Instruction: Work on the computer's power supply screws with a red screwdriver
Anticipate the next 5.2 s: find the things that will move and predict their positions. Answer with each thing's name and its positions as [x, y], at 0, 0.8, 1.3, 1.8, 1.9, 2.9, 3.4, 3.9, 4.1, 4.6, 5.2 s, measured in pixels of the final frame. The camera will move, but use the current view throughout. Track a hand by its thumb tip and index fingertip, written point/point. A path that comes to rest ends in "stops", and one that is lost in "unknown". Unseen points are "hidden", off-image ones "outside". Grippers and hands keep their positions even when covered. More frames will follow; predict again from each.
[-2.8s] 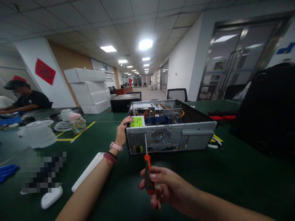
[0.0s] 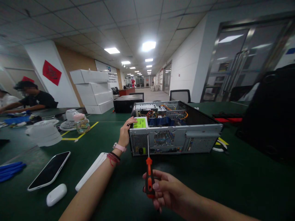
right hand: [153, 188]/[145, 176] [153, 185]/[146, 178] [158, 185]/[146, 176] [153, 187]/[147, 177] [152, 187]/[147, 178] [158, 183]/[148, 176] [156, 185]/[146, 175] [154, 183]/[148, 185] [153, 181]/[148, 183] [159, 180]/[145, 176] [158, 181]/[148, 175]

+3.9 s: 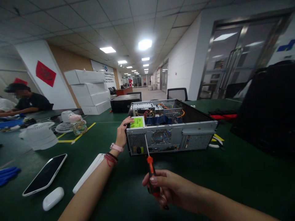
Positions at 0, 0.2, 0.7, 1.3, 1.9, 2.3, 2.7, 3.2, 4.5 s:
right hand: [151, 181]/[145, 184] [150, 180]/[146, 182] [156, 178]/[143, 175] [155, 179]/[145, 174] [151, 179]/[150, 180] [151, 177]/[149, 178] [156, 181]/[145, 178] [153, 184]/[151, 178] [153, 179]/[147, 178]

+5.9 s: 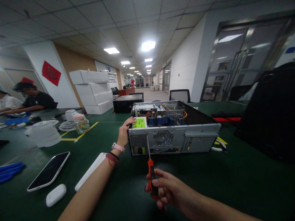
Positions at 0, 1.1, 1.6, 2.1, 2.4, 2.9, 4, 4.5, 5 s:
right hand: [152, 181]/[149, 178] [150, 186]/[151, 181] [152, 183]/[148, 179] [154, 177]/[146, 175] [151, 179]/[151, 178] [154, 175]/[153, 179] [153, 179]/[155, 179] [153, 178]/[149, 178] [154, 182]/[151, 177]

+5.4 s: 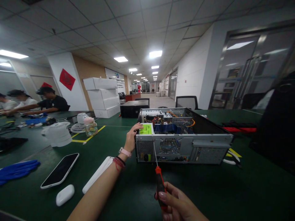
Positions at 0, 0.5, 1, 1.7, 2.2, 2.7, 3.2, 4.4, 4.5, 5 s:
right hand: [159, 193]/[159, 191] [160, 189]/[153, 186] [159, 191]/[160, 192] [159, 189]/[152, 187] [159, 194]/[159, 191] [159, 191]/[157, 190] [158, 192]/[159, 191] [160, 189]/[156, 187] [160, 188]/[155, 185] [160, 189]/[159, 188]

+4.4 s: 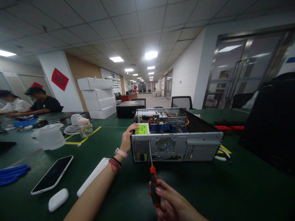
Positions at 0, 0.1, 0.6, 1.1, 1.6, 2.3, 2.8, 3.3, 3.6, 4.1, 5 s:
red and black screwdriver: [154, 180] [153, 180] [156, 180] [156, 180] [155, 180] [155, 180] [148, 192] [139, 197] [139, 195] stops
right hand: [155, 187]/[152, 185] [155, 187]/[151, 184] [156, 187]/[155, 186] [155, 187]/[157, 188] [155, 186]/[152, 185] [154, 185]/[154, 188] [151, 198]/[148, 198] [141, 201]/[137, 202] [141, 200]/[137, 200] [140, 199]/[137, 201] [134, 200]/[135, 198]

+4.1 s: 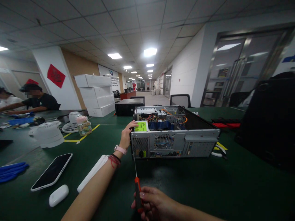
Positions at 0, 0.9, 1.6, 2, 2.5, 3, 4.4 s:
right hand: [139, 193]/[136, 195] [133, 194]/[135, 192] [139, 202]/[132, 196] [135, 198]/[133, 197] [137, 195]/[134, 192] [140, 200]/[133, 190] [138, 200]/[133, 196]

